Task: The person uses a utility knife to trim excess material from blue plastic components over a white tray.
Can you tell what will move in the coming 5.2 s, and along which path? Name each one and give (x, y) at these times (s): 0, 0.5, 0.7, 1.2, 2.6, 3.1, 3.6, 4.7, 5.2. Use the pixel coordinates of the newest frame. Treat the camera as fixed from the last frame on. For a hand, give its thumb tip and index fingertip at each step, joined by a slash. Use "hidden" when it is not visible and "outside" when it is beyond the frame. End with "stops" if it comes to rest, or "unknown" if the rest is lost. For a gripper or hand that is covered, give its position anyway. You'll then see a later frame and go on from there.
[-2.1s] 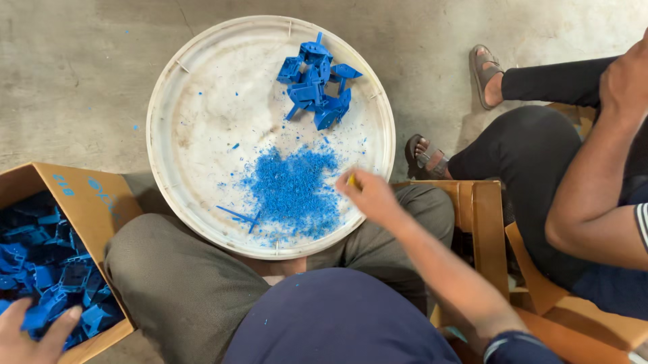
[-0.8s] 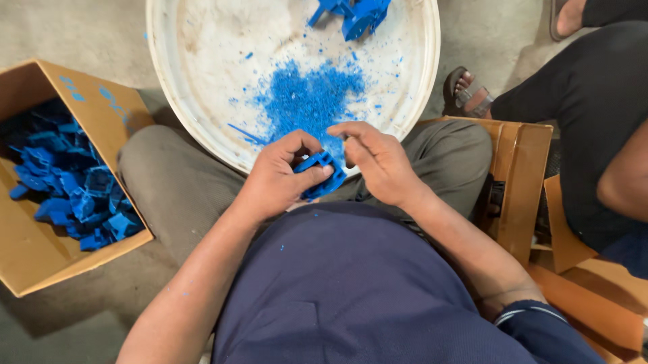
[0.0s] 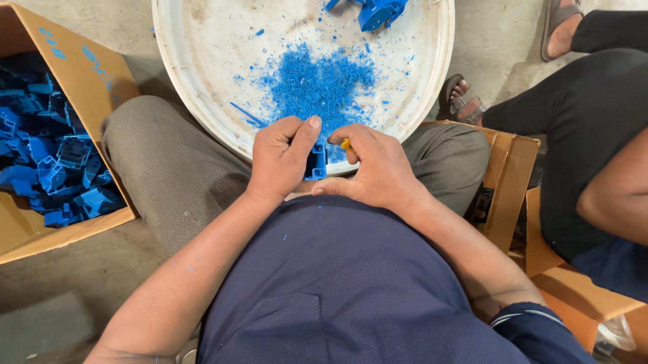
yellow utility knife: (345, 145) (338, 151) (341, 150) (340, 163) (349, 141) (350, 142) (344, 142) (340, 146) (339, 146)
left hand: (316, 121)/(303, 148) (318, 127)/(302, 149) (318, 127)/(307, 148) (319, 123)/(306, 146) (317, 117)/(327, 137) (318, 117)/(321, 136) (319, 116)/(323, 133) (320, 115)/(324, 134) (320, 119)/(314, 142)
right hand: (315, 194)/(335, 142) (310, 197)/(336, 151) (312, 196)/(339, 152) (312, 189)/(346, 167) (322, 171)/(345, 144) (319, 171)/(348, 145) (315, 165)/(343, 144) stops

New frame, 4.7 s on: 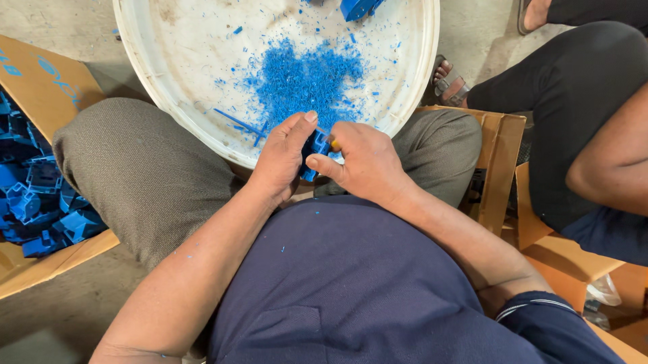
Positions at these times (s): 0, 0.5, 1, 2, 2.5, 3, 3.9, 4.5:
blue plastic housing: (314, 154) (313, 154) (311, 152) (307, 139) (300, 136) (309, 133) (303, 147) (304, 150)
left hand: (311, 113)/(316, 131) (310, 117)/(307, 141) (307, 115)/(300, 142) (291, 110)/(295, 133) (296, 114)/(291, 126) (302, 132)/(294, 124) (301, 111)/(297, 129) (307, 116)/(299, 132)
right hand: (308, 163)/(337, 146) (306, 163)/(334, 143) (309, 158)/(334, 157) (305, 155)/(331, 144) (308, 152)/(329, 138) (305, 153)/(330, 145) (301, 179)/(326, 135) (300, 185)/(325, 140)

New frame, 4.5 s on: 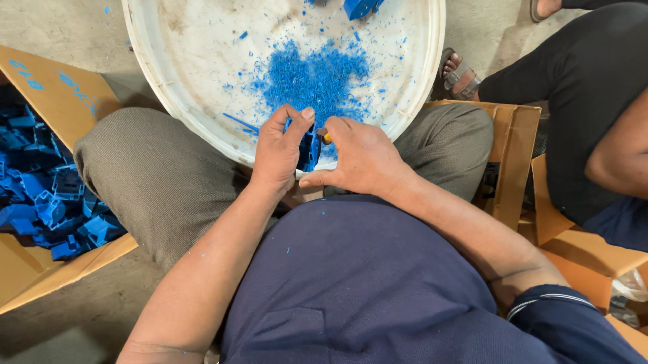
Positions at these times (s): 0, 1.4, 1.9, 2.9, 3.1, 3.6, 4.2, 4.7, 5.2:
yellow utility knife: (327, 138) (325, 143) (328, 154) (332, 142) (331, 143) (328, 131) (326, 134) (328, 135) (329, 138)
blue plastic housing: (308, 149) (306, 143) (305, 139) (302, 126) (302, 127) (304, 141) (304, 144) (303, 133) (303, 133)
left hand: (309, 114)/(303, 131) (305, 106)/(302, 125) (295, 103)/(294, 120) (278, 107)/(281, 115) (279, 107)/(282, 115) (291, 105)/(295, 122) (297, 105)/(294, 124) (285, 98)/(289, 117) (295, 104)/(289, 119)
right hand: (305, 183)/(328, 138) (300, 175)/(326, 146) (303, 167)/(332, 158) (309, 149)/(332, 146) (308, 148)/(333, 149) (330, 117)/(338, 117) (321, 134)/(329, 134) (305, 162)/(321, 136) (307, 157)/(331, 142)

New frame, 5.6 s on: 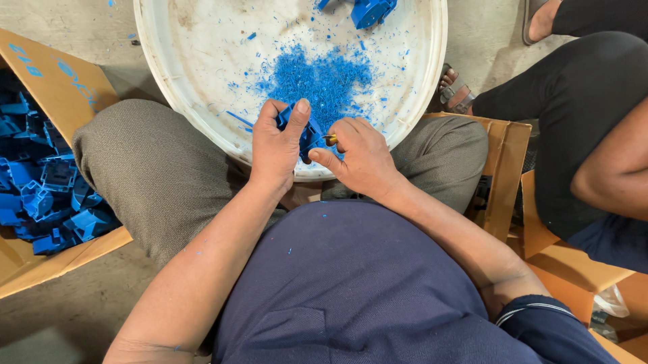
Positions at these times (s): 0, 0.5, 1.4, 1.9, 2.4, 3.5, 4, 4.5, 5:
yellow utility knife: (332, 139) (329, 137) (328, 141) (329, 153) (342, 132) (330, 142) (329, 145) (327, 156) (328, 148)
blue plastic housing: (307, 132) (305, 133) (308, 142) (307, 141) (309, 136) (308, 149) stops
left hand: (303, 103)/(294, 118) (305, 102)/(291, 119) (314, 107)/(303, 120) (313, 108)/(305, 119) (308, 111)/(308, 101) (314, 115)/(308, 119) stops
right hand: (309, 155)/(333, 141) (308, 155)/(330, 138) (304, 166)/(328, 142) (305, 169)/(334, 152) (326, 134)/(335, 131) (302, 178)/(332, 145) (304, 179)/(330, 148) (302, 173)/(330, 158) (302, 174)/(331, 152)

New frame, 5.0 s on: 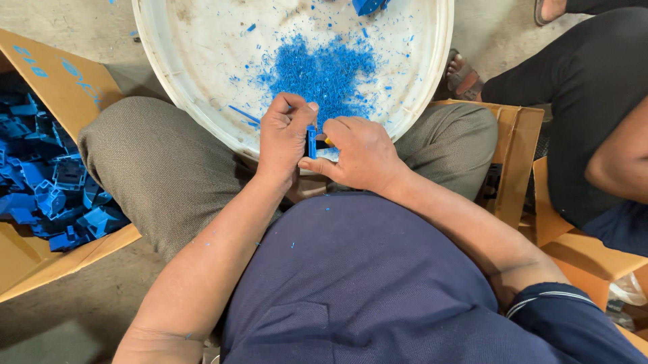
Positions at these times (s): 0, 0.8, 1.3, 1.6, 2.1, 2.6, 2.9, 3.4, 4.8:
yellow utility knife: (328, 141) (329, 151) (346, 131) (346, 119) (341, 120) (335, 128) (336, 135) (341, 127) (340, 143)
blue plastic housing: (311, 142) (312, 139) (315, 133) (315, 135) (317, 134) (316, 133) (317, 134) (310, 125) (304, 138)
left hand: (313, 106)/(305, 110) (311, 103)/(303, 108) (303, 100)/(315, 112) (303, 100)/(312, 120) (306, 101)/(313, 118) (306, 98)/(312, 122) (309, 101)/(312, 126) (305, 113)/(305, 117) (300, 94)/(294, 116)
right hand: (303, 168)/(332, 145) (302, 163)/(335, 154) (325, 137)/(337, 133) (322, 142)/(340, 122) (313, 162)/(341, 122) (307, 163)/(342, 133) (312, 162)/(341, 141) (316, 146)/(341, 137) (320, 141)/(317, 135)

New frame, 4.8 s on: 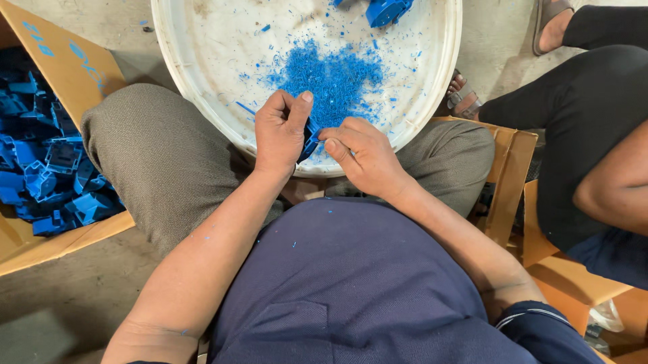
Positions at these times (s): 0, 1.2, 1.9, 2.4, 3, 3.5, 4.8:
yellow utility knife: (344, 148) (335, 133) (341, 132) (337, 136) (333, 145) (335, 144) (337, 156)
left hand: (308, 96)/(299, 118) (313, 99)/(301, 121) (325, 105)/(316, 123) (325, 104)/(316, 122) (322, 101)/(313, 122) (318, 96)/(310, 120) (314, 94)/(310, 118)
right hand: (326, 143)/(322, 138) (336, 127)/(327, 128) (315, 164)/(337, 131) (313, 173)/(340, 139) (313, 167)/(337, 149) (310, 164)/(337, 147) (312, 163)/(342, 157)

